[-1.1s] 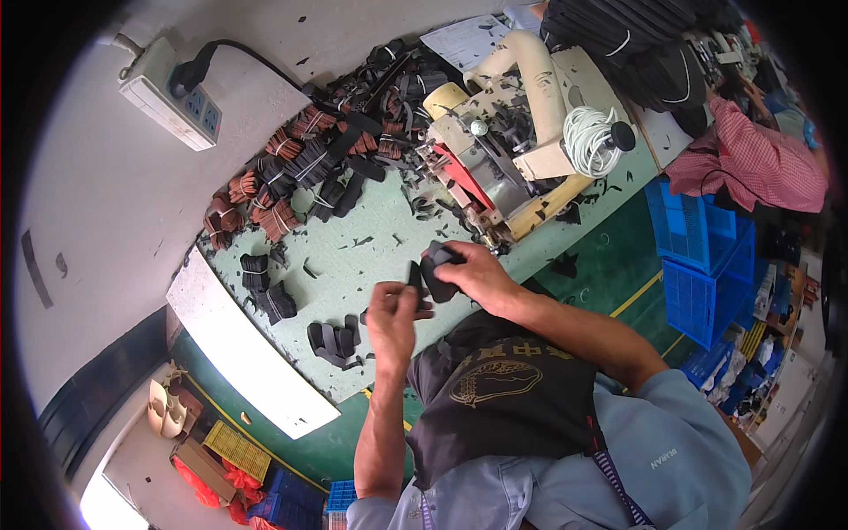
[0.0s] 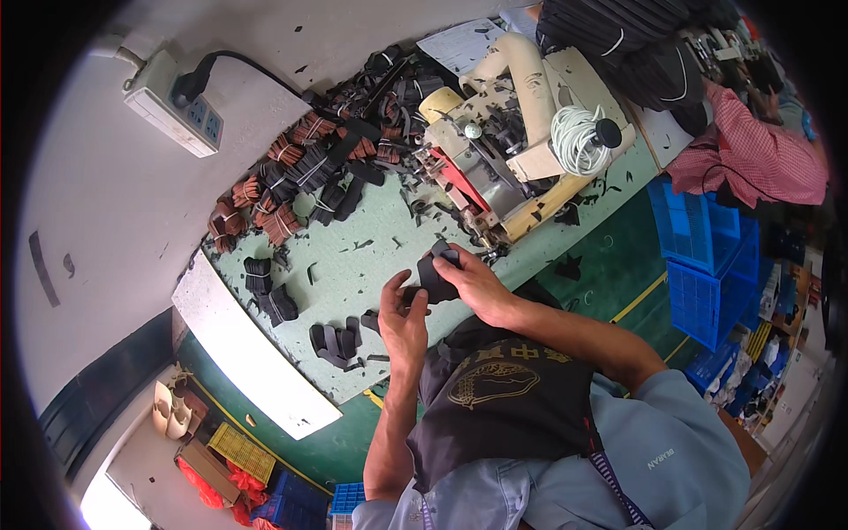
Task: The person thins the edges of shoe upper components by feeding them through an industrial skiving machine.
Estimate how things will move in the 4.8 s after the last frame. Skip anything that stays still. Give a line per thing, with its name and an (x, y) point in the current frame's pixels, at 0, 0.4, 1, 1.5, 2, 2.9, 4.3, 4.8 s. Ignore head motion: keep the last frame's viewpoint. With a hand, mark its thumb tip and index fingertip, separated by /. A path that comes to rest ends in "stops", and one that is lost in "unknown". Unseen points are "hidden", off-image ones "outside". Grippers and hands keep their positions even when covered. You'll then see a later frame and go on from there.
stack of black shoe pieces: (439, 272) (434, 267) (436, 264) (453, 341) (416, 271) (410, 268) (425, 300) (462, 335)
curved black shoe piece: (350, 199) (350, 199) (350, 199) (355, 197) (364, 231) (368, 248) stops
left hand: (419, 290)/(414, 282) (421, 280)/(415, 278) (429, 283)/(418, 259) (356, 221)/(348, 205) (358, 239)/(366, 237) (399, 282)/(392, 274) (411, 301)/(405, 289) (368, 256)/(362, 246)
right hand: (437, 257)/(427, 257) (444, 248)/(429, 247) (428, 266)/(428, 237) (461, 334)/(443, 329) (430, 281)/(418, 266) (417, 270)/(407, 265) (432, 311)/(417, 296) (471, 336)/(449, 322)

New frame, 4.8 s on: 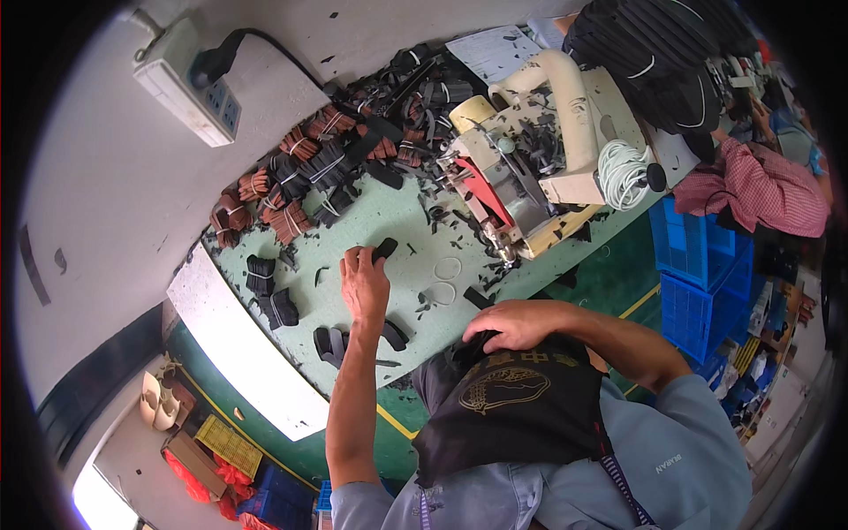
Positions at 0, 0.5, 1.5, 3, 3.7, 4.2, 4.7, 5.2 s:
stack of black shoe pieces: (474, 344) (439, 293) (444, 275) (463, 277) (509, 330) (578, 328) (579, 302) (566, 302)
curved black shoe piece: (384, 174) (384, 174) (400, 207) (399, 207) hidden hidden hidden hidden
bunch of flat black shoe pieces: (372, 136) (372, 136) (372, 136) (382, 182) (420, 259) stops
left hand: (380, 259)/(375, 248) (377, 206)/(386, 191) (381, 195)/(374, 176) (388, 185)/(379, 166) (488, 337)/(487, 301) (570, 350)/(563, 314) (577, 323)/(560, 295) (568, 311)/(552, 277)
right hand: (483, 346)/(461, 331) (454, 298)/(440, 279) (457, 281)/(443, 266) (474, 287)/(465, 268) (516, 338)/(503, 317) (586, 332)/(565, 309) (593, 303)/(570, 283) (579, 301)/(555, 280)

